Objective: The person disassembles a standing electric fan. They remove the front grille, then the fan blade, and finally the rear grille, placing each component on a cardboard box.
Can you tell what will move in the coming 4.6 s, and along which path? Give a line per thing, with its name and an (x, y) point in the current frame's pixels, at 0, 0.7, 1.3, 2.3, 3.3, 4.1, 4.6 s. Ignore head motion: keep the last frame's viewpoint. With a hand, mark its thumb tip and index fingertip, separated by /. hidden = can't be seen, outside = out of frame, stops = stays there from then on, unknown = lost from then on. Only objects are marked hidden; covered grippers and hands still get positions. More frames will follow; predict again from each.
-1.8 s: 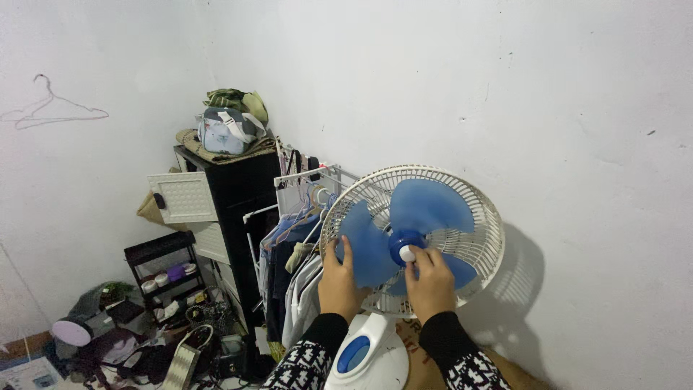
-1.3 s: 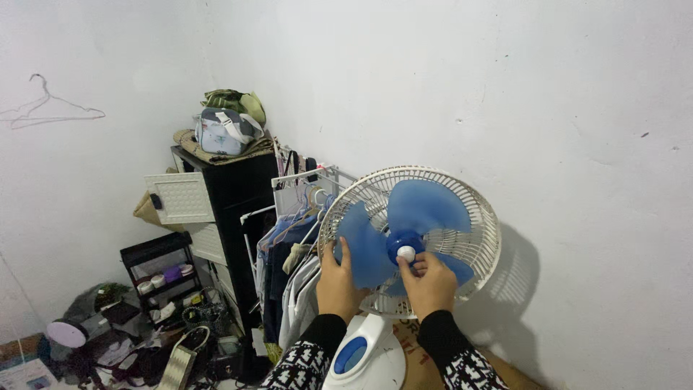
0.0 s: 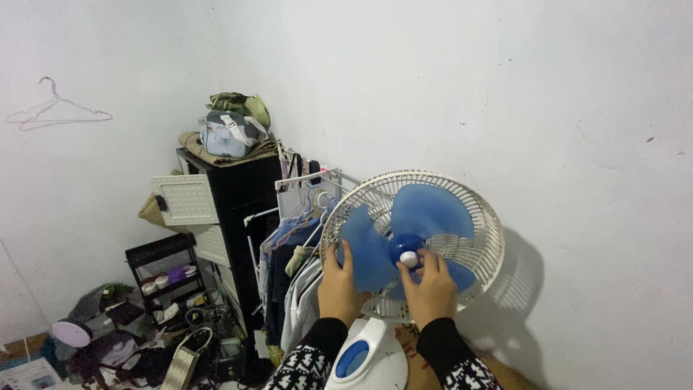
small white blade cap nut: (408, 259) (411, 259) (419, 275) (422, 261) (437, 275) (518, 361) (516, 377)
left hand: (366, 297)/(342, 240) (368, 297)/(344, 240) (369, 295)/(342, 238) (371, 294)/(337, 239) (389, 289)/(352, 250) (507, 371)/(505, 355) (513, 380)/(512, 370)
right hand: (401, 264)/(419, 253) (405, 265)/(415, 255) (411, 280)/(424, 275) (419, 274)/(428, 257) (441, 284)/(439, 272) (525, 368)/(528, 353) (525, 379)/(528, 370)

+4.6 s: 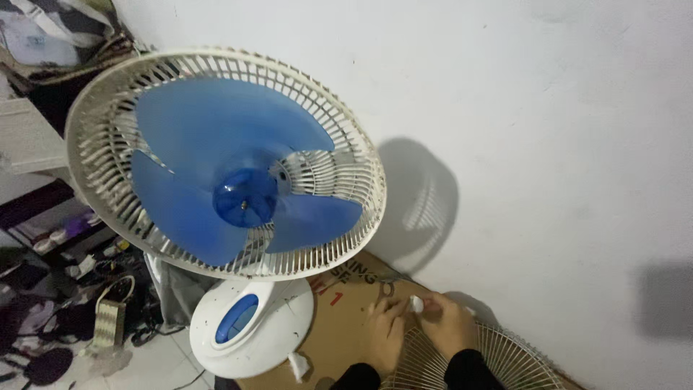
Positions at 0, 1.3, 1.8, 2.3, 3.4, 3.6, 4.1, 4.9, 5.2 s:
small white blade cap nut: (416, 304) (408, 308) (409, 310) (402, 310) (402, 310) (402, 310) (402, 310) hidden hidden
left hand: (398, 318)/(403, 305) (400, 326)/(402, 310) (399, 333)/(402, 310) (372, 340)/(359, 308) (201, 379)/(185, 380) (176, 368)/(158, 366) (180, 314)/(171, 289) (161, 243)/(117, 200) (152, 216)/(88, 169)
right hand: (415, 312)/(422, 301) (412, 312)/(412, 305) (414, 318)/(413, 310) (413, 312)/(410, 299) (322, 309)/(319, 298) (309, 297)/(310, 289) (292, 266)/(305, 267) (283, 222)/(304, 212) (279, 205)/(306, 195)

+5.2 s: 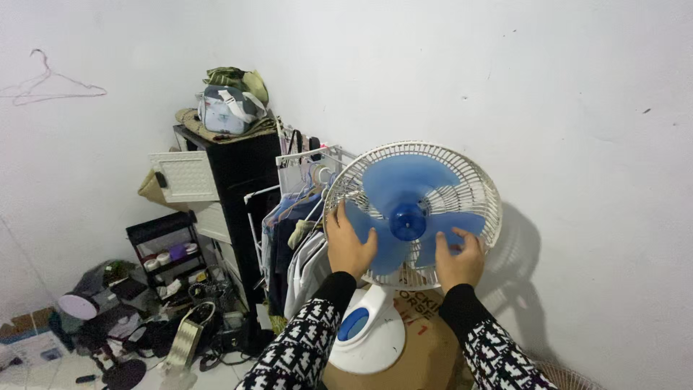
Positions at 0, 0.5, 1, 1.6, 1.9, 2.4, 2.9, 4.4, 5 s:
blue three-blade fan propeller: (407, 222) (406, 225) (399, 225) (398, 228) (399, 229) (397, 231) (396, 231) (408, 235) (408, 232)
left hand: (372, 231)/(340, 200) (371, 225)/(339, 198) (374, 228)/(356, 215) (366, 218)/(355, 221) (365, 220)/(359, 223) (365, 222)/(362, 226) (364, 222)/(365, 229) (407, 255)/(405, 214) (406, 245)/(405, 215)
right hand: (439, 236)/(453, 232) (442, 226)/(480, 215) (435, 224)/(478, 210) (459, 225)/(468, 224) (466, 229)/(467, 228) (467, 228)/(463, 231) (467, 228)/(462, 233) (422, 241)/(416, 217) (415, 229)/(425, 202)

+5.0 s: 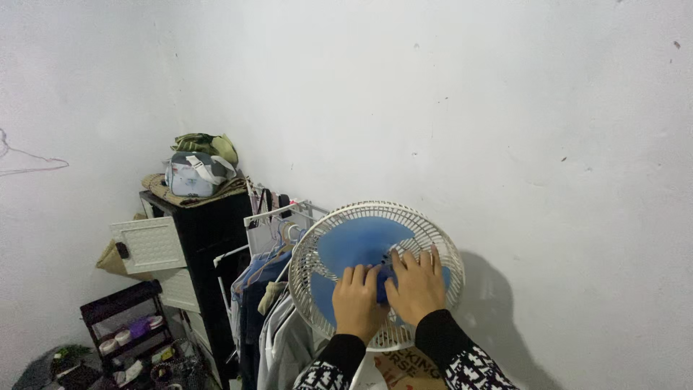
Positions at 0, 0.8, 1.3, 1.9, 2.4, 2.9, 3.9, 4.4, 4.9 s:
blue three-blade fan propeller: (382, 282) (381, 282) (378, 278) (377, 280) (377, 280) (377, 284) (416, 322) (444, 359) (449, 373)
left hand: (381, 296)/(377, 266) (378, 300)/(376, 272) (383, 312)/(364, 258) (293, 299)/(295, 255) (294, 300)/(299, 255) (295, 301)/(296, 254) (353, 319)/(345, 306) (374, 358)/(374, 353) (380, 378)/(379, 373)
right hand: (388, 279)/(395, 250) (389, 277)/(397, 255) (382, 289)/(391, 253) (367, 300)/(387, 260) (371, 302)/(375, 265) (371, 305)/(375, 267) (404, 345)/(419, 304) (445, 377)/(469, 330) (519, 381)/(517, 374)

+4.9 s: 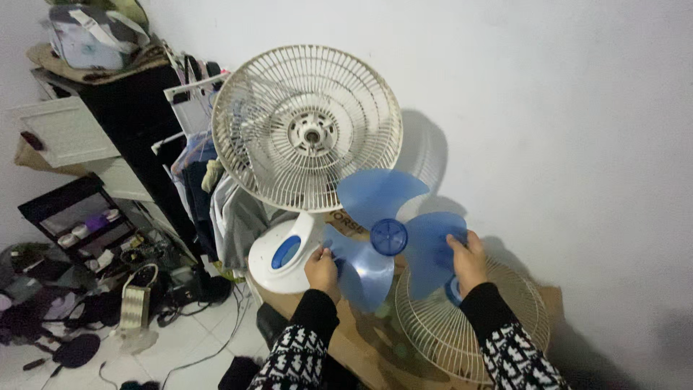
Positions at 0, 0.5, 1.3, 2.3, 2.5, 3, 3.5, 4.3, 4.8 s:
blue three-blade fan propeller: (389, 237) (400, 265) (390, 284) (380, 283) (379, 283) (368, 289) (370, 284) (373, 285) (380, 284)
left hand: (327, 249)/(327, 245) (337, 271)/(340, 264) (329, 286)/(332, 280) (320, 294)/(322, 289) (319, 294)/(321, 289) (316, 303)/(311, 303) (330, 302)/(311, 286) (329, 300)/(315, 290) (289, 292)/(280, 258)
right hand: (449, 236)/(450, 231) (461, 270)/(459, 264) (445, 293)/(441, 286) (439, 284)/(437, 279) (434, 287)/(434, 284) (420, 290)/(430, 275) (418, 291)/(432, 280) (409, 288)/(426, 274) (316, 277)/(305, 256)

